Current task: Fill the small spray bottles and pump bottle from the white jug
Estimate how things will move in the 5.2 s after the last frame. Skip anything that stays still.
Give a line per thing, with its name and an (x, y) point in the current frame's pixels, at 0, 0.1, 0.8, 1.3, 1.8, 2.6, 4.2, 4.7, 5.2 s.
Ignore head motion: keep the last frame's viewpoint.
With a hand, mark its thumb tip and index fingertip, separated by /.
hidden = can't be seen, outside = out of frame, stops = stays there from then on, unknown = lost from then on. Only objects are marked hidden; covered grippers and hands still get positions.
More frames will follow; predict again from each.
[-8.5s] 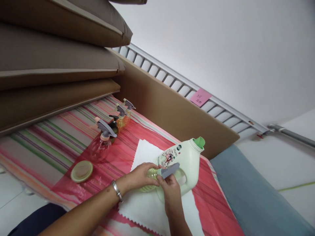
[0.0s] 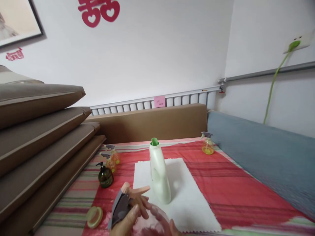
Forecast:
pink spray bottle: (152, 224) (151, 226) (165, 221) (153, 214) (150, 209) (150, 210) (149, 211) (150, 213) (151, 212)
gray spray head with pink trigger: (122, 203) (120, 203) (94, 186) (130, 195) (135, 198) (140, 192) (142, 195) (145, 194) (147, 193)
white jug with green spout: (159, 172) (159, 172) (159, 172) (159, 172) (159, 172) (159, 172) hidden (188, 205) (189, 200)
left hand: (133, 207)/(139, 205) (132, 205)/(137, 201) (108, 183)/(107, 178) (141, 194)/(134, 178) (145, 198)/(142, 189) (151, 197)/(148, 194) (150, 204)/(149, 196) (153, 204)/(151, 198) (155, 204)/(152, 199)

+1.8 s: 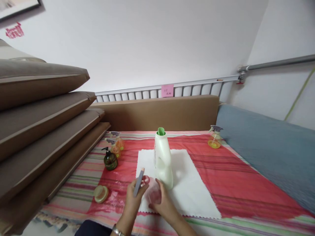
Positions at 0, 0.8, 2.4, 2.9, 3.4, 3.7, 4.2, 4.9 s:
gray spray head with pink trigger: (139, 182) (144, 177) (145, 180) (149, 180) (151, 179) stops
white jug with green spout: (163, 160) (163, 160) hidden (194, 194) (195, 190) (196, 189) stops
left hand: (149, 183)/(147, 175) (155, 183)/(151, 179) (154, 188)/(152, 181) (156, 189)/(154, 183) (158, 188)/(155, 184) stops

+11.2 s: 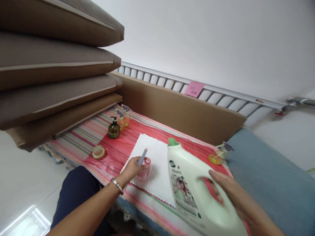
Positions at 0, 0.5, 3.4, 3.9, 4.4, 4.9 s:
white jug with green spout: (193, 167) (193, 156) (188, 156) stops

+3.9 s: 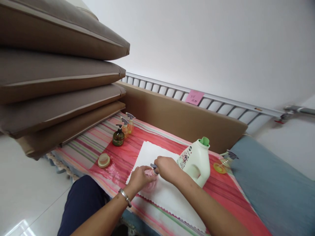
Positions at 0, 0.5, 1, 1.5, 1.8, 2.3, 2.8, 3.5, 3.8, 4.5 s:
pink spray bottle: (150, 182) (150, 184) (150, 185) (149, 185) (149, 184) (149, 184) (150, 185) (148, 183) (148, 181) (161, 180)
gray spray head with pink trigger: (155, 167) (155, 166) (155, 166) (155, 167) (155, 166) (155, 166) (155, 166) (155, 165) (156, 165) (156, 150)
right hand: (156, 169)/(158, 169) (154, 169)/(158, 169) (154, 169)/(158, 168) (155, 171)/(157, 169) (155, 170)/(158, 169) (155, 170)/(158, 169) (154, 170)/(158, 170) (156, 168)/(156, 166) (177, 173)/(175, 170) (172, 186)/(163, 177)

